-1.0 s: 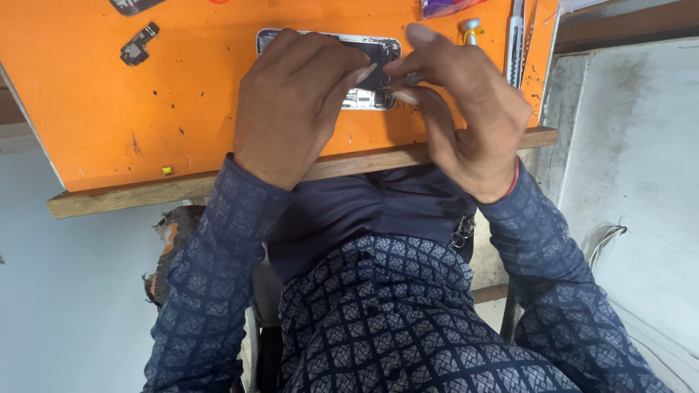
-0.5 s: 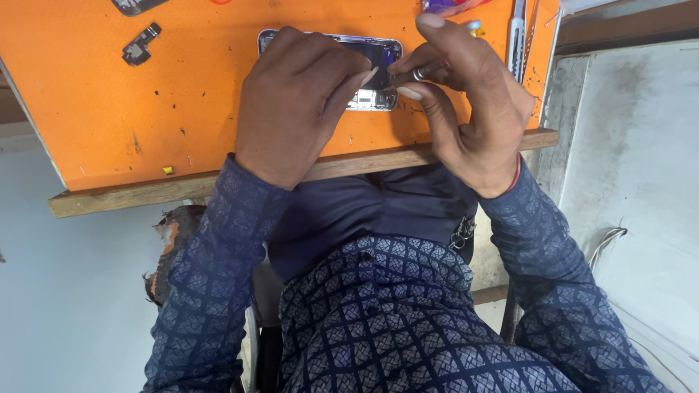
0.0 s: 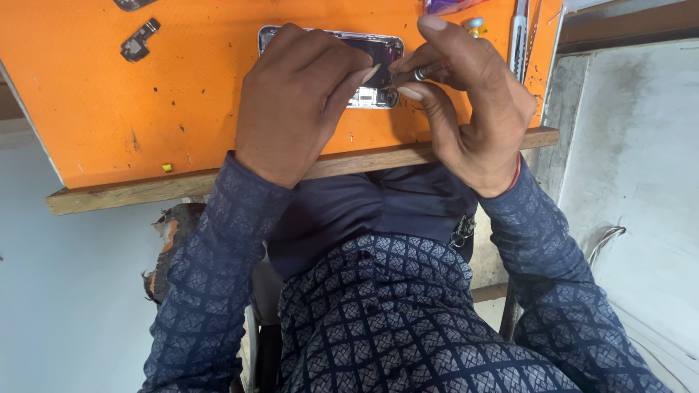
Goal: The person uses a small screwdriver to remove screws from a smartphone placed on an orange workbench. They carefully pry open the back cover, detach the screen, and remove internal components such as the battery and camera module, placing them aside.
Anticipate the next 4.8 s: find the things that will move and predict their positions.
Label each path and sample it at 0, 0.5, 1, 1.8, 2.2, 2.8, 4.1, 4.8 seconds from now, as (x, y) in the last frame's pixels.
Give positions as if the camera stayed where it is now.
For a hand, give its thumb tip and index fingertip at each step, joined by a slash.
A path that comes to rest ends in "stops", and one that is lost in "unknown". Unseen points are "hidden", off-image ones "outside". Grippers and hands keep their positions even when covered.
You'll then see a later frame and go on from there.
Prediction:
grey precision screwdriver with red cap: (419, 73) (415, 75) (420, 93) (399, 83) (464, 61) (448, 61) (391, 112) (397, 114)
right hand: (407, 77)/(436, 29) (401, 81)/(431, 34) (427, 92)/(407, 63) (395, 89)/(402, 38) (444, 70)/(517, 9) (431, 69)/(499, 7) (379, 132)/(383, 115) (418, 126)/(376, 111)

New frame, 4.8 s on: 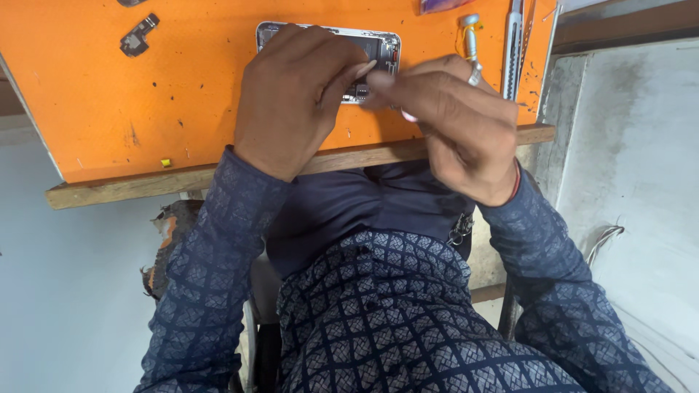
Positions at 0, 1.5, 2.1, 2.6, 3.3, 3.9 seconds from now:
grey precision screwdriver with red cap: (398, 107) (405, 88) (451, 63) (457, 57) (461, 64) (499, 250)
left hand: (358, 71)/(355, 65) (356, 70)/(360, 54) (370, 82)/(364, 70) (368, 78)/(364, 69) (363, 73)/(362, 62) (257, 68)/(257, 48)
right hand: (418, 119)/(377, 104) (392, 90)/(405, 35) (433, 68)/(497, 28) (439, 64)/(508, 17) (449, 72)/(508, 17) (498, 319)/(478, 296)

